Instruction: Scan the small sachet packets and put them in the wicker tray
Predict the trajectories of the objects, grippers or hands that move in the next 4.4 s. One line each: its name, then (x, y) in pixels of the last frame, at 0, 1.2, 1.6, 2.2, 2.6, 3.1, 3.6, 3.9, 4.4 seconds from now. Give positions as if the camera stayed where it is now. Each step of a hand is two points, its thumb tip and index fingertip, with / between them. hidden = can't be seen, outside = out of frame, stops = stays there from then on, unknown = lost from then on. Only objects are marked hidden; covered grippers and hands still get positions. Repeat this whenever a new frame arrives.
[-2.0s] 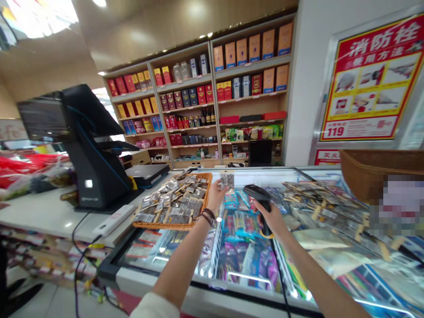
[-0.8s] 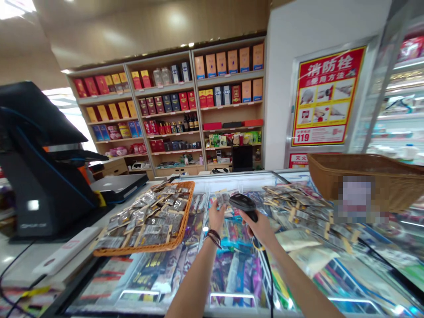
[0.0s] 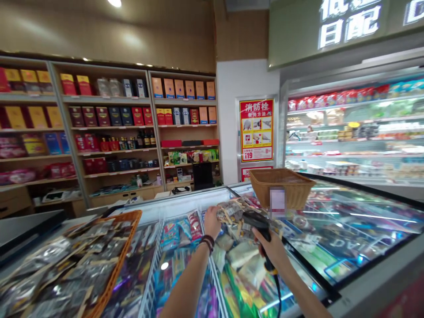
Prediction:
black handheld barcode scanner: (260, 226) (190, 235) (193, 232) (194, 233) (184, 244) (186, 242) (239, 223) (259, 224) (209, 226)
small sachet packet: hidden hidden (140, 214) (168, 228) (170, 228) (170, 228) hidden hidden hidden
left hand: (216, 220)/(221, 208) (110, 263)/(109, 254) (131, 216)/(129, 213) (166, 230)/(164, 225) (168, 239)/(164, 227) (168, 239)/(163, 229) unknown
right hand: (251, 227)/(257, 239) (181, 237)/(188, 244) (183, 236)/(191, 245) (187, 240)/(194, 250) (179, 253)/(187, 260) (180, 251)/(189, 259) (232, 227)/(238, 238) (252, 227)/(256, 239) (202, 231)/(209, 239)

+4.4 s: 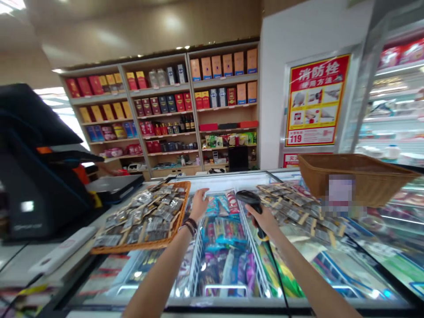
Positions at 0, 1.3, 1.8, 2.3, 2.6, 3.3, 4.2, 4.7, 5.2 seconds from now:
black handheld barcode scanner: (251, 201) (234, 204) (241, 203) (242, 202) (239, 204) (237, 204) (235, 206) (263, 201) (310, 207)
small sachet packet: hidden hidden (211, 198) (214, 205) (214, 205) (215, 200) (214, 199) (223, 193) hidden
left hand: (206, 198)/(209, 190) (170, 205)/(173, 201) (204, 188)/(208, 192) (214, 197)/(217, 200) (209, 197)/(213, 198) (219, 202)/(217, 198) (217, 201)/(213, 199) (228, 196)/(225, 195) unknown
right hand: (245, 204)/(251, 213) (227, 206)/(233, 215) (233, 205)/(239, 213) (235, 204)/(239, 212) (233, 206)/(238, 215) (231, 208)/(236, 216) (228, 211)/(235, 222) (257, 202)/(262, 213) (302, 208)/(304, 221)

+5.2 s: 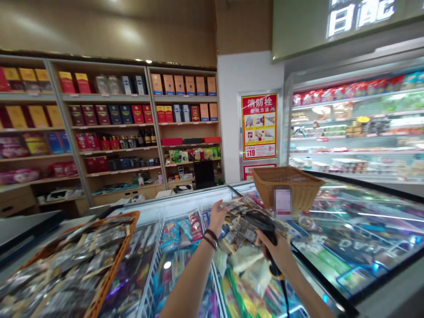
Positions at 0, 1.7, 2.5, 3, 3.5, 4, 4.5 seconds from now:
black handheld barcode scanner: (263, 226) (188, 237) (201, 235) (199, 237) (230, 228) (260, 231) (194, 234)
right hand: (256, 228)/(260, 242) (177, 243)/(187, 250) (193, 242)/(200, 252) (190, 245)/(199, 255) (222, 231)/(228, 244) (251, 233)/(256, 246) (184, 240)/(193, 249)

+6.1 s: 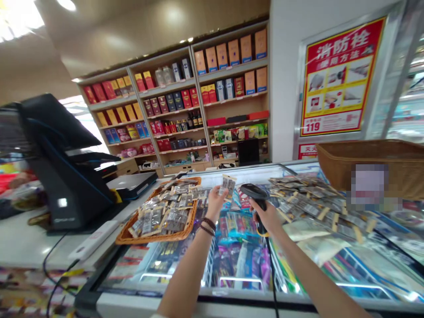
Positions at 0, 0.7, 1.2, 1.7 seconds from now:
black handheld barcode scanner: (256, 196) (250, 199) (256, 196) (323, 202)
small sachet packet: (227, 185) (232, 190) (231, 192) (281, 176)
left hand: (230, 189)/(225, 188) (234, 195)/(229, 192) (233, 192)/(229, 192) (276, 182)/(271, 173)
right hand: (249, 198)/(253, 206) (243, 203)/(250, 215) (250, 200)/(255, 210) (311, 201)/(317, 214)

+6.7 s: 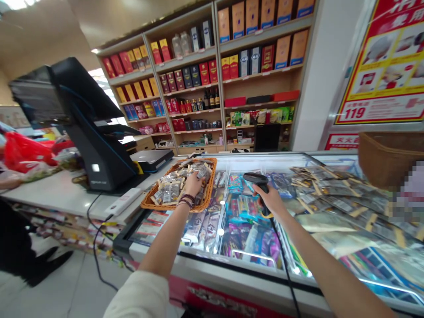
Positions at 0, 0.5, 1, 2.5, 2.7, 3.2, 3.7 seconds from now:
black handheld barcode scanner: (258, 184) (267, 183) (263, 182) (337, 192) (377, 200) (281, 185) (255, 185)
small sachet packet: (202, 175) (235, 169) (238, 176) hidden hidden hidden hidden
left hand: (204, 178)/(202, 175) (236, 175)/(233, 174) (242, 181)/(238, 181) unknown
right hand: (250, 184)/(256, 192) (259, 182)/(264, 191) (256, 185)/(261, 195) (325, 192)/(327, 207) (363, 199)/(363, 215) (273, 185)/(277, 195) (248, 185)/(253, 194)

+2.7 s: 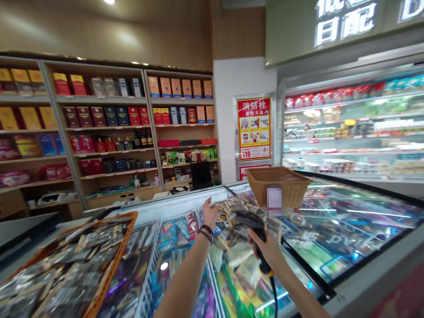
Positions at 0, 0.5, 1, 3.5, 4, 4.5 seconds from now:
black handheld barcode scanner: (254, 225) (199, 232) (176, 240) (183, 239) (237, 225) (239, 227)
left hand: (219, 206)/(212, 198) (151, 226)/(152, 216) (107, 258)/(91, 258) unknown
right hand: (246, 228)/(252, 240) (190, 237)/(197, 245) (166, 245)/(175, 253) (174, 247)/(183, 257) (230, 228)/(235, 240) (231, 231)/(237, 242)

